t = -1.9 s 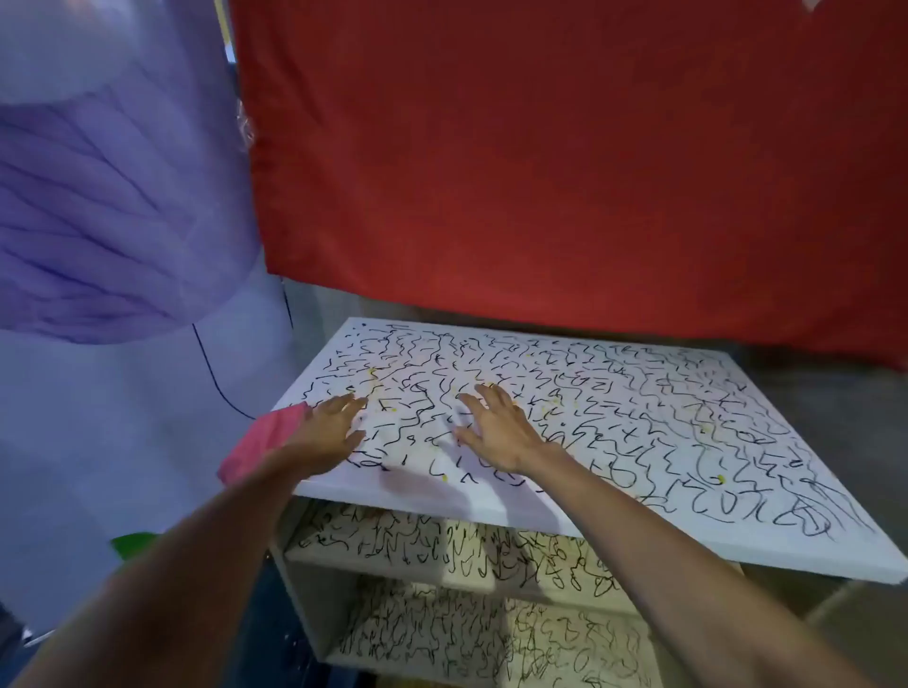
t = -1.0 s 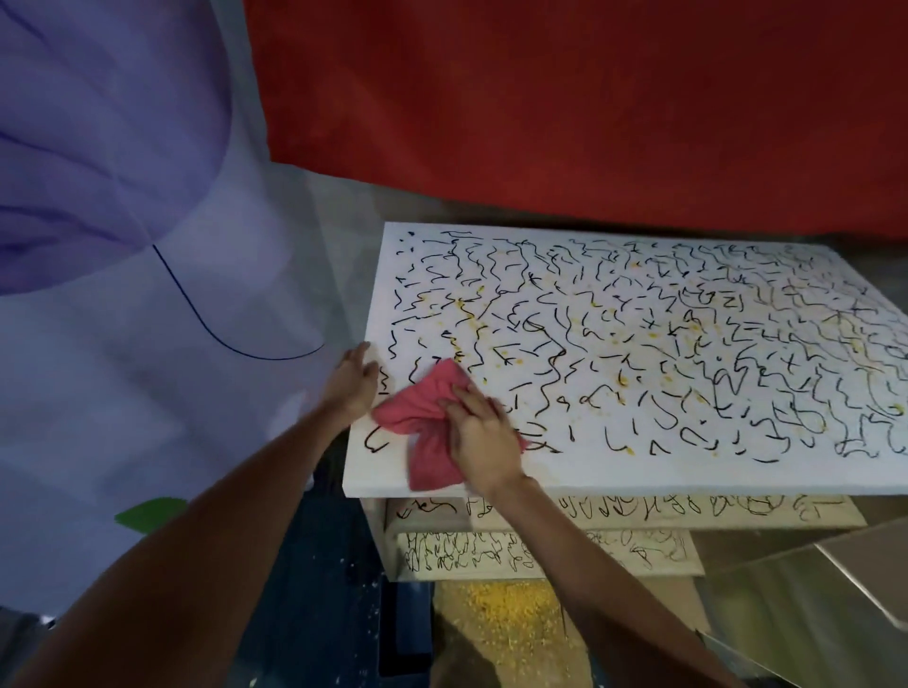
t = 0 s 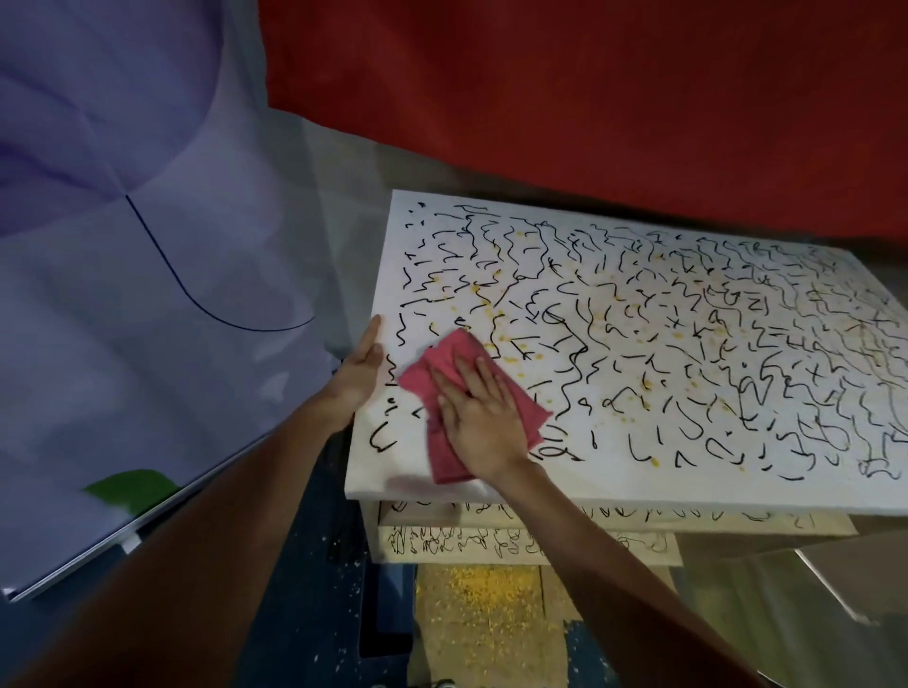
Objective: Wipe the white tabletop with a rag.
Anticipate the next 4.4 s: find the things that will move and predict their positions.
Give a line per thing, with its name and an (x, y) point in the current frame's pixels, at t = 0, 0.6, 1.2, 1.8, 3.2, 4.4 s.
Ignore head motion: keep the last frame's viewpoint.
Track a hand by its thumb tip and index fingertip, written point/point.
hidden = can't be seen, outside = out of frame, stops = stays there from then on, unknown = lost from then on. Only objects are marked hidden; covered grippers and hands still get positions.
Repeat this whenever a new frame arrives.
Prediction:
pink rag: (468, 404) (428, 387) (438, 395) (416, 412) (500, 309) (524, 238)
left hand: (378, 342)/(378, 314) (371, 306)/(358, 296) (396, 297)/(395, 271) (408, 294)/(408, 265) (402, 288)/(395, 261) (411, 284)/(401, 259)
right hand: (445, 400)/(431, 362) (394, 383)/(400, 374) (416, 382)/(430, 378) (392, 415)/(401, 394) (482, 307)/(496, 282) (516, 234)/(535, 219)

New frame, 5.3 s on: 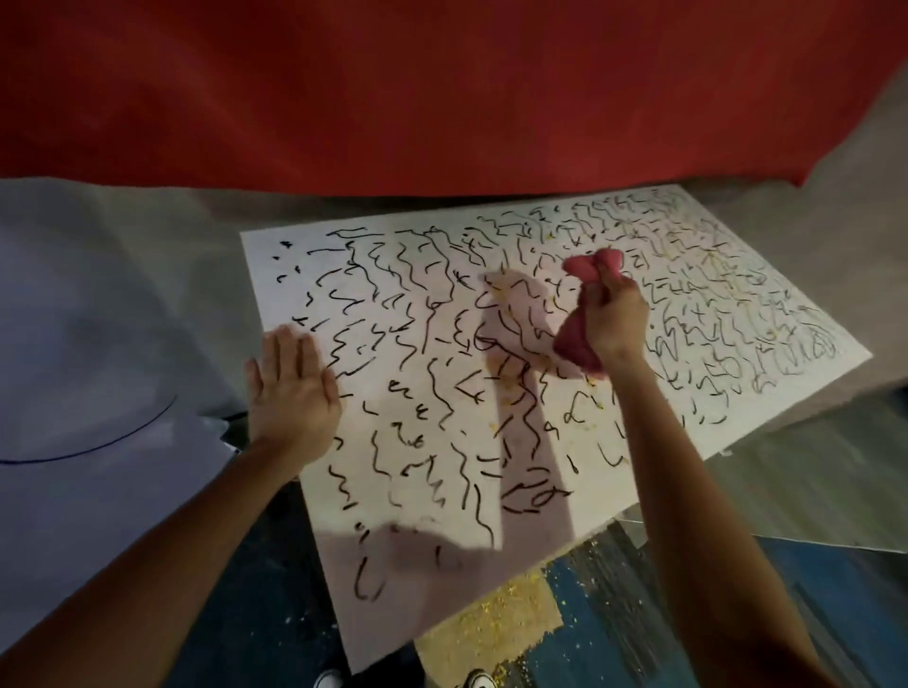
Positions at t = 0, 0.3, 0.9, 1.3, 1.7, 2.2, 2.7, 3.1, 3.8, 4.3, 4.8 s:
pink rag: (589, 309) (712, 386) (656, 330) (568, 301) (507, 232) (533, 344) (433, 276) (531, 379) (618, 352) (529, 420) (645, 390)
left hand: (326, 368)/(300, 333) (371, 377)/(344, 343) (429, 386)/(383, 352) (430, 386)/(385, 347) (430, 380)/(382, 349) (429, 382)/(383, 347) (416, 384)/(380, 346) (402, 379)/(374, 345) stops
right hand: (595, 277)/(593, 260) (707, 357)/(715, 363) (652, 317)/(641, 297) (561, 290)/(546, 266) (478, 225)/(478, 205) (533, 340)/(505, 333) (413, 292)/(386, 279) (531, 378)/(501, 381) (616, 342)/(595, 316) (528, 443)/(488, 441) (624, 397)/(600, 374)

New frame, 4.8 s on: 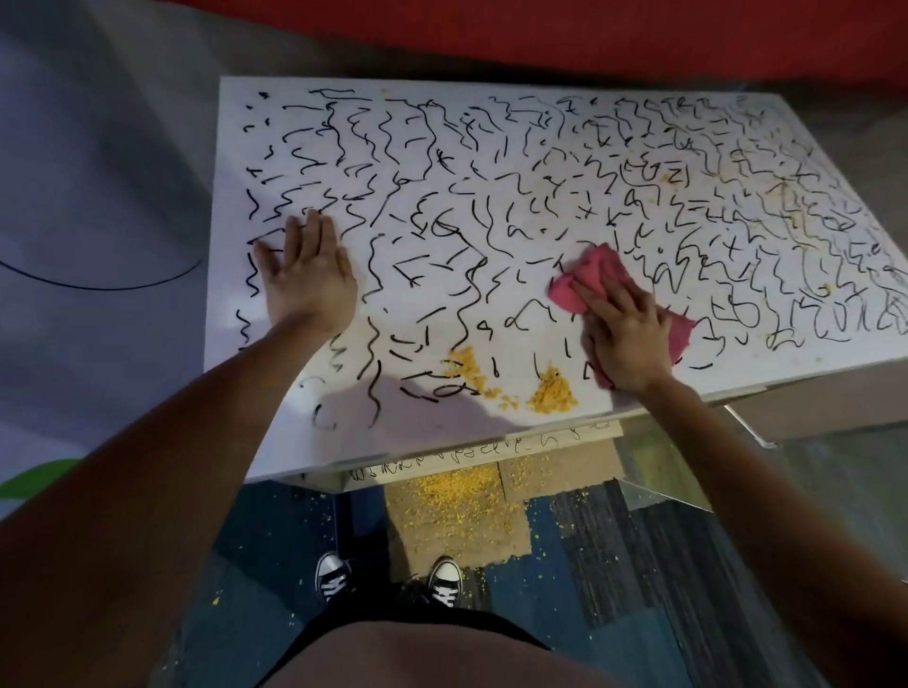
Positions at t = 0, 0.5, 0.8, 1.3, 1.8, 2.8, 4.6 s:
pink rag: (616, 312) (522, 287) (464, 332) (474, 318) (501, 341) (782, 303) (724, 112)
left hand: (337, 250)/(319, 212) (337, 250)/(319, 210) (338, 250)/(320, 212) (337, 249)/(320, 210) (336, 248)/(318, 210) (537, 226)/(520, 179) (559, 201)/(516, 170)
right hand: (583, 313)/(575, 290) (496, 272)/(483, 238) (450, 361)/(421, 346) (458, 332)/(428, 319) (483, 345)/(456, 329) (816, 279)/(813, 252) (677, 117)/(675, 97)

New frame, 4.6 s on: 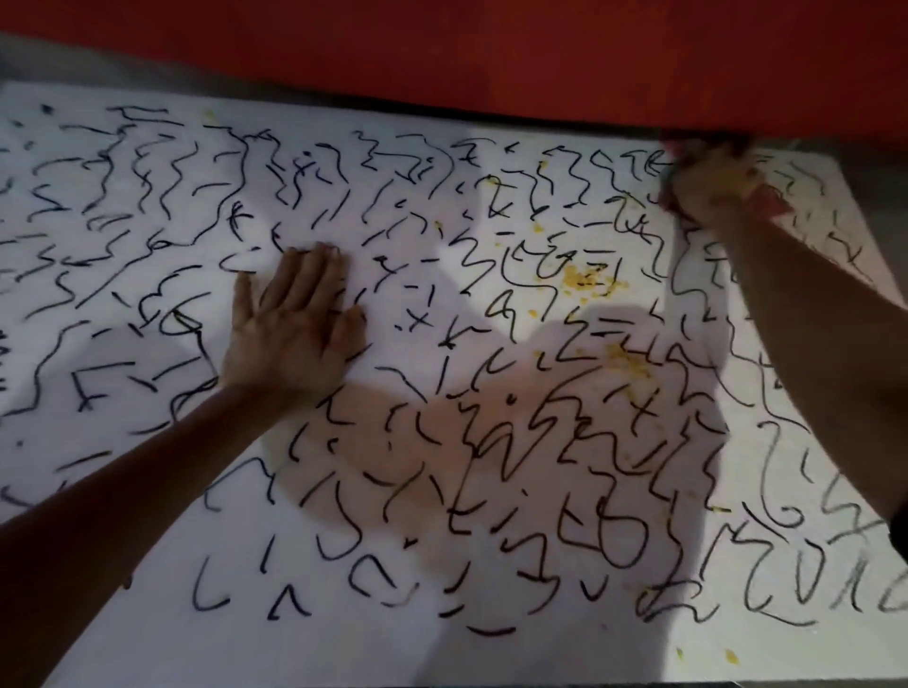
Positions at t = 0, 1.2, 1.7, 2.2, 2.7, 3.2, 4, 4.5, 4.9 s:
pink rag: (721, 179) (481, 344) (599, 340) (732, 418) outside (696, 512) (589, 485) (596, 371) (533, 326)
left hand: (354, 306)/(333, 243) (339, 299)/(327, 233) (340, 297)/(327, 242) (335, 297)/(326, 243) (337, 299)/(330, 244) (338, 312)/(333, 248) (333, 300)/(329, 244) (235, 369)/(211, 297) (224, 387)/(199, 323)
right hand: (648, 178)/(656, 148) (471, 347)/(421, 332) (569, 345)/(546, 299) (700, 398)/(699, 352) outside (718, 501)/(686, 435) (596, 475)/(582, 404) (554, 359)/(558, 304) (530, 314)/(511, 266)

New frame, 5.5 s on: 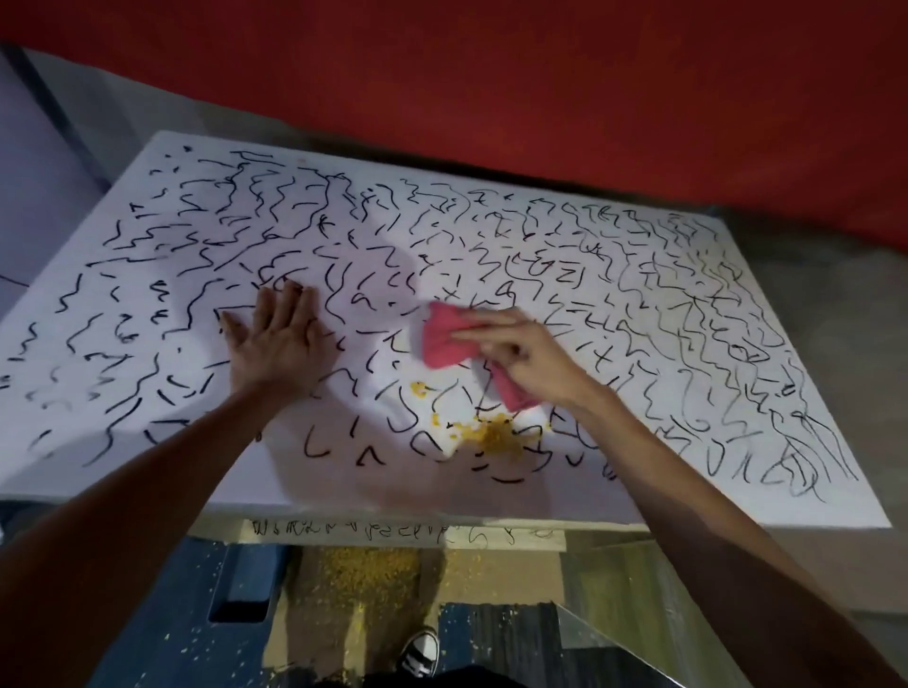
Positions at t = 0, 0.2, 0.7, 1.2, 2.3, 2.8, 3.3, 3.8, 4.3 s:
pink rag: (480, 349) (642, 368) (496, 391) (417, 381) (484, 338) (417, 451) (420, 426) (432, 403) (393, 441)
right hand: (488, 349)/(453, 328) (629, 368)/(614, 337) (508, 387)/(492, 345) (403, 388)/(369, 382) (465, 342)/(446, 305) (409, 470)/(364, 449) (406, 467)/(371, 422) (405, 416)/(380, 380) (393, 452)/(347, 428)

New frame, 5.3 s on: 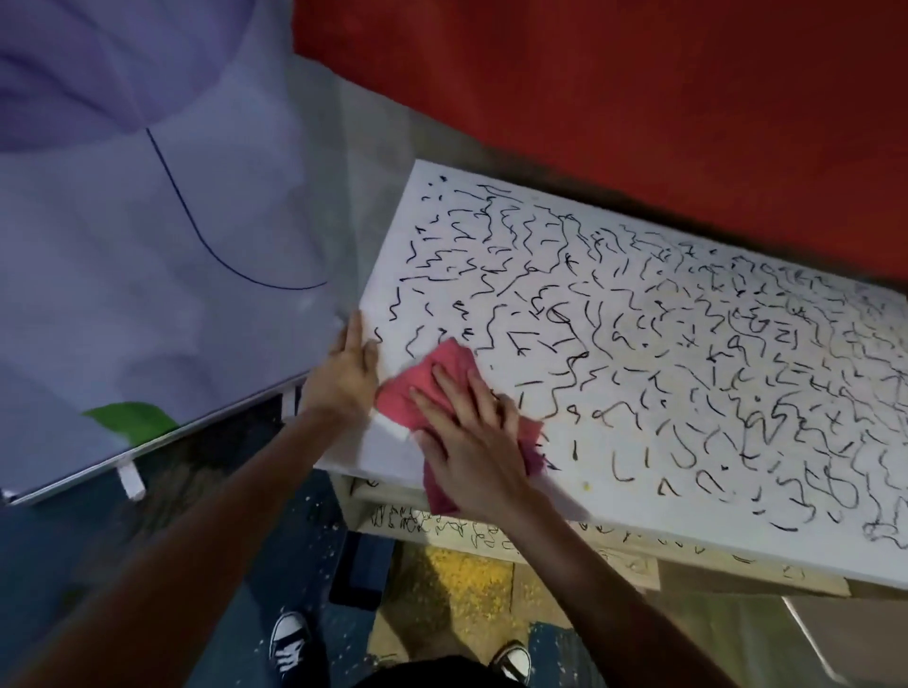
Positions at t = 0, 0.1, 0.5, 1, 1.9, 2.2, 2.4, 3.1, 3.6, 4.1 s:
pink rag: (457, 418) (453, 366) (444, 385) (436, 352) (393, 393) (395, 377) (394, 388) (399, 333) (423, 384) (414, 397)
left hand: (372, 339)/(354, 304) (373, 335)/(353, 299) (380, 342)/(357, 305) (377, 332)/(361, 303) (437, 394)/(413, 336) (434, 377)/(417, 320) (437, 396)/(423, 328) (435, 331)/(419, 285) (469, 378)/(445, 326) (453, 393)/(433, 338)
right hand: (418, 426)/(409, 387) (421, 366)/(417, 331) (410, 385)/(416, 354) (402, 338)/(427, 304) (499, 371)/(518, 339) stops

